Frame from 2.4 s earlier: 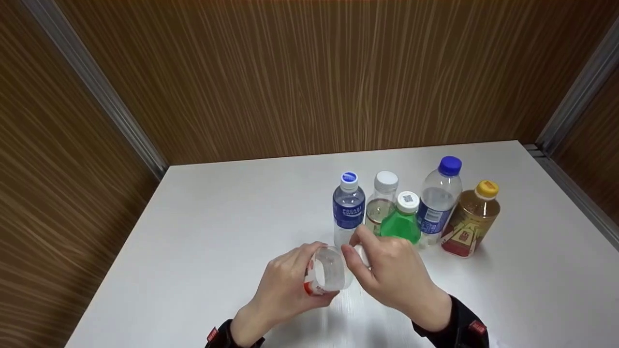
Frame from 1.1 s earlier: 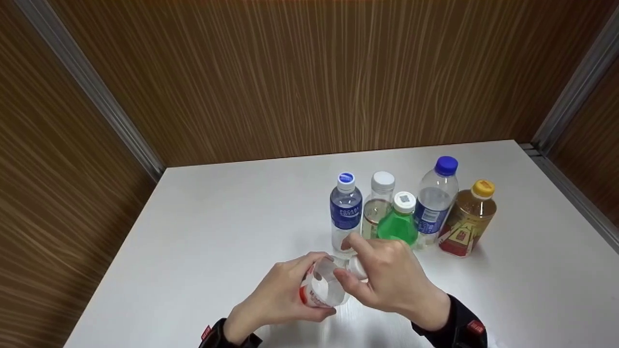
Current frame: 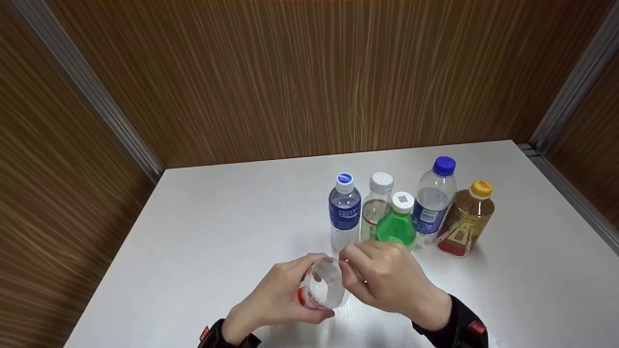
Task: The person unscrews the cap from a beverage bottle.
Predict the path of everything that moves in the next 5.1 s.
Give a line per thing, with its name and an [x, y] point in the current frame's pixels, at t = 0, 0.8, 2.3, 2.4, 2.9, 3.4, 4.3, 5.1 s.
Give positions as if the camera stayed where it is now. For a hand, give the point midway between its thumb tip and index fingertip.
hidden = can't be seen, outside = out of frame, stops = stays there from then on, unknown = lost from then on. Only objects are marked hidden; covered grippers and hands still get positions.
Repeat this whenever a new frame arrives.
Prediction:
clear bottle with red and white label: [321, 285] [322, 277] [321, 280] [321, 277] [321, 276] [320, 282] [319, 278] [293, 248]
plain white bottle cap: [356, 261] [357, 265] [359, 264] [359, 262] [357, 260] [359, 267] [364, 261] [383, 270]
left hand: [337, 282] [336, 274] [336, 277] [336, 274] [335, 272] [337, 281] [335, 277] [308, 246]
right hand: [350, 260] [347, 253] [345, 255] [346, 253] [347, 251] [347, 256] [354, 248] [374, 260]

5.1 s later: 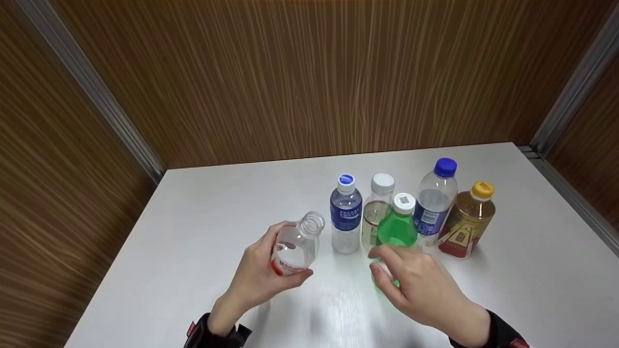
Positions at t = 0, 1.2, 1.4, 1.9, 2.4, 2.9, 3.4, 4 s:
plain white bottle cap: [384, 271] [361, 296] hidden hidden hidden hidden hidden hidden
right hand: [375, 260] [363, 293] [365, 297] [369, 306] [370, 309] [370, 310] [365, 308] [348, 279]

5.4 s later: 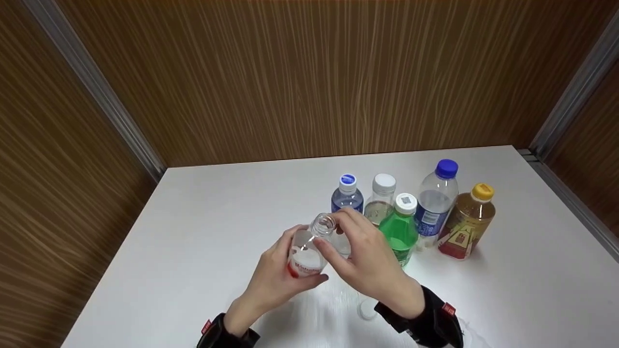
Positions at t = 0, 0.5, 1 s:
clear bottle with red and white label: [309, 252] [301, 236] hidden
left hand: [322, 248] [310, 236] unknown
right hand: [323, 228] [314, 213] unknown

